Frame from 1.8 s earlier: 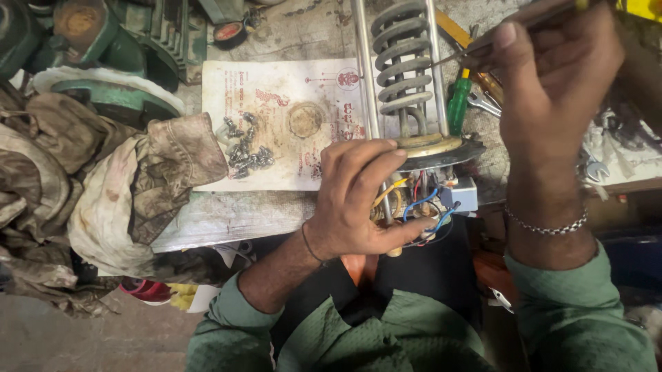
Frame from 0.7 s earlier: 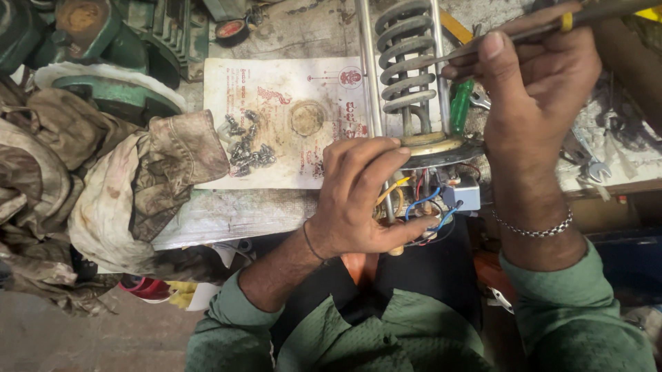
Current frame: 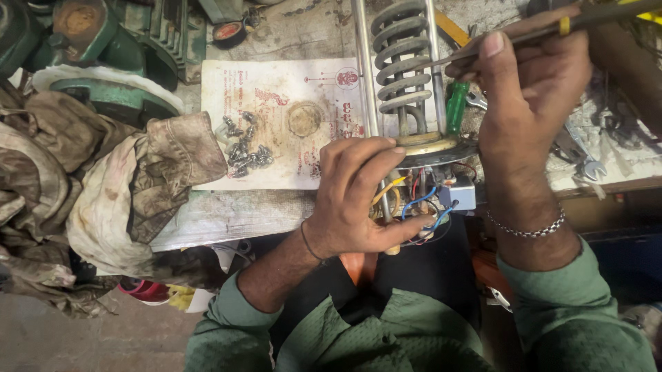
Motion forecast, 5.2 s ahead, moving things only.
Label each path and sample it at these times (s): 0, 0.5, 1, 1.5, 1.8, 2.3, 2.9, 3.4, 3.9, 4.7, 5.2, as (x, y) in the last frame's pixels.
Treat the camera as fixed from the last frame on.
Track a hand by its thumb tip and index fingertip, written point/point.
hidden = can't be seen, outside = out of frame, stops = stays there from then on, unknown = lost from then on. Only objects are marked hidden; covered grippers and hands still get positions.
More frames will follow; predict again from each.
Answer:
metal file with black and yellow handle: (543, 31) (548, 41) (545, 41) (576, 67) (558, 66) (538, 71) (540, 67) (537, 31) (526, 21) (545, 28) (553, 32)
right hand: (494, 41)/(511, 39) (496, 43)/(517, 33) (488, 47)/(512, 34) (519, 61)/(554, 48) (499, 68)/(516, 63) (481, 71)/(494, 70) (490, 70)/(500, 73) (484, 42)/(498, 46) (489, 42)/(499, 36) (492, 43)/(508, 39) (495, 52)/(515, 45)

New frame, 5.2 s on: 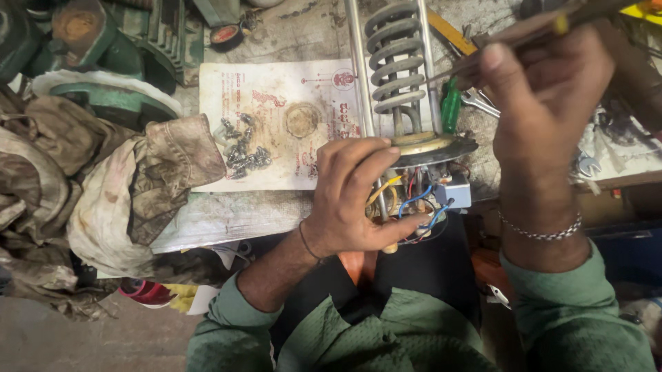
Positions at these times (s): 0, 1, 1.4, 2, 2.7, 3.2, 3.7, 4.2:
metal file with black and yellow handle: (545, 31) (522, 53) (511, 58) (505, 60) (508, 63) (518, 67) (513, 68) (513, 87)
right hand: (489, 51)/(508, 44) (470, 59)/(488, 62) (454, 68)/(474, 62) (448, 68)/(466, 61) (445, 71)/(458, 65) (473, 60)/(487, 61) (455, 73)/(470, 75) (454, 95)/(470, 95)

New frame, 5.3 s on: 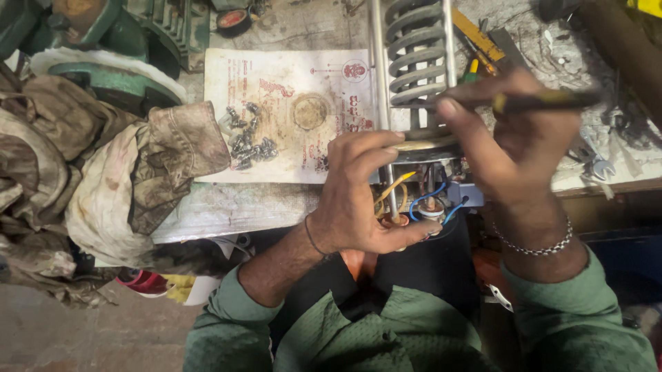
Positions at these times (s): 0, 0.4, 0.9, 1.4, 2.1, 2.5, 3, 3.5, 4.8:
metal file with black and yellow handle: (494, 103) (508, 98) (525, 112) (488, 101) (524, 83) (519, 92) (511, 84) (514, 88) (474, 103)
left hand: (431, 226)/(390, 149) (431, 229)/(391, 151) (432, 228)/(392, 151) (431, 228)/(392, 151) (431, 230)/(393, 151) (432, 230)/(393, 151) (432, 228)/(394, 150) (431, 232)/(394, 152) (434, 234)/(403, 152)
right hand: (450, 98)/(460, 97) (453, 101)/(462, 101) (467, 99)/(481, 99) (447, 103)/(454, 98) (468, 89)/(480, 92) (461, 93)/(474, 90) (465, 89)/(482, 92) (458, 94)/(469, 91) (452, 115)/(449, 108)

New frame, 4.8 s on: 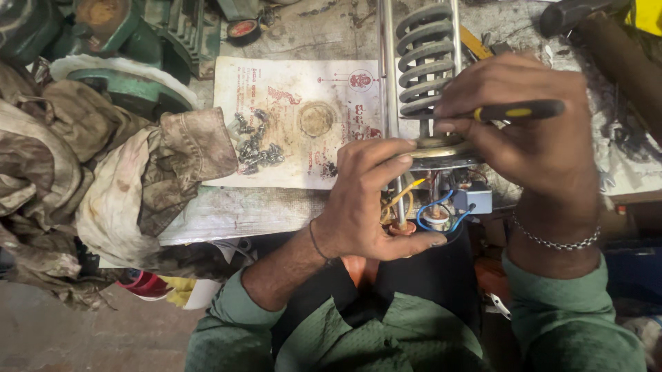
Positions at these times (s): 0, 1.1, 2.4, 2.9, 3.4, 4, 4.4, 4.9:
metal file with black and yellow handle: (477, 114) (491, 113) (476, 111) (479, 119) (520, 116) (589, 32) (583, 19) (592, 24)
right hand: (455, 125)/(452, 118) (452, 124)/(452, 115) (451, 123)/(452, 115) (449, 126)/(449, 117) (481, 120)/(488, 113) (535, 44)/(544, 41) (541, 34)/(557, 19) (549, 46)/(574, 23)

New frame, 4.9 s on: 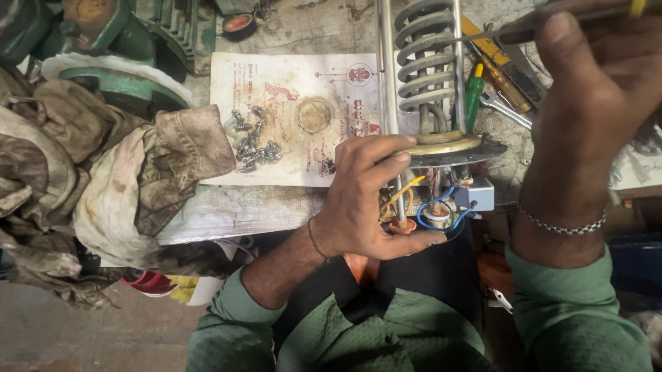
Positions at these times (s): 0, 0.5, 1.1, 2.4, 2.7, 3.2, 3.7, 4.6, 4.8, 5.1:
coiled heating element assembly with wired flange: (432, 121) (432, 121) (432, 119) (431, 119) (419, 124) (408, 126) (411, 126) stops
metal file with black and yellow handle: (600, 12) (584, 7) (578, 7) (526, 14) (577, 19) (489, 20) (454, 38) (464, 34) (465, 31) (481, 26)
left hand: (436, 241)/(406, 159) (436, 241)/(404, 159) (436, 240)/(405, 158) (432, 237)/(400, 160) (408, 195)/(380, 162) (371, 182)/(360, 168) (379, 180)/(366, 165) stops
right hand: (555, 36)/(580, 12) (561, 24)/(578, 3) (551, 11)/outside (516, 42)/outside (530, 36)/(567, 3) (467, 41)/(458, 34) (436, 63)/(421, 43) (444, 65)/(427, 42) (444, 65)/(426, 48) (472, 52)/(449, 45)

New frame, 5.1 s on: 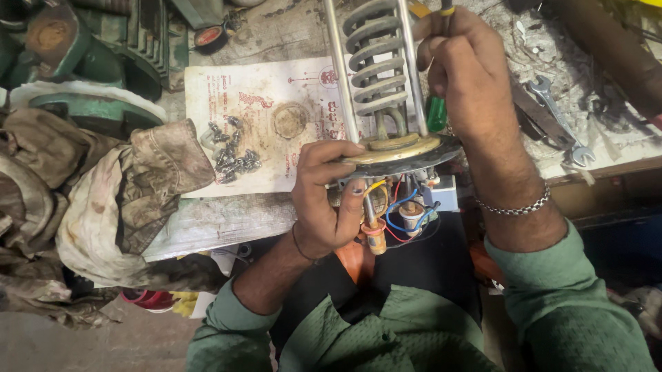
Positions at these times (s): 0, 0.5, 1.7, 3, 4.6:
coiled heating element assembly with wired flange: (388, 122) (385, 123) (390, 121) (393, 120) (392, 107)
metal file with black and yellow handle: (447, 19) (527, 11) (435, 117) (444, 69) hidden
left hand: (361, 178)/(344, 165) (357, 181)/(341, 167) (368, 175)/(351, 162) (376, 178)/(370, 150) outside/(360, 2)
right hand: (441, 45)/(419, 40) outside/(506, 2) (419, 94)/(430, 92) (418, 79)/(425, 18) unknown

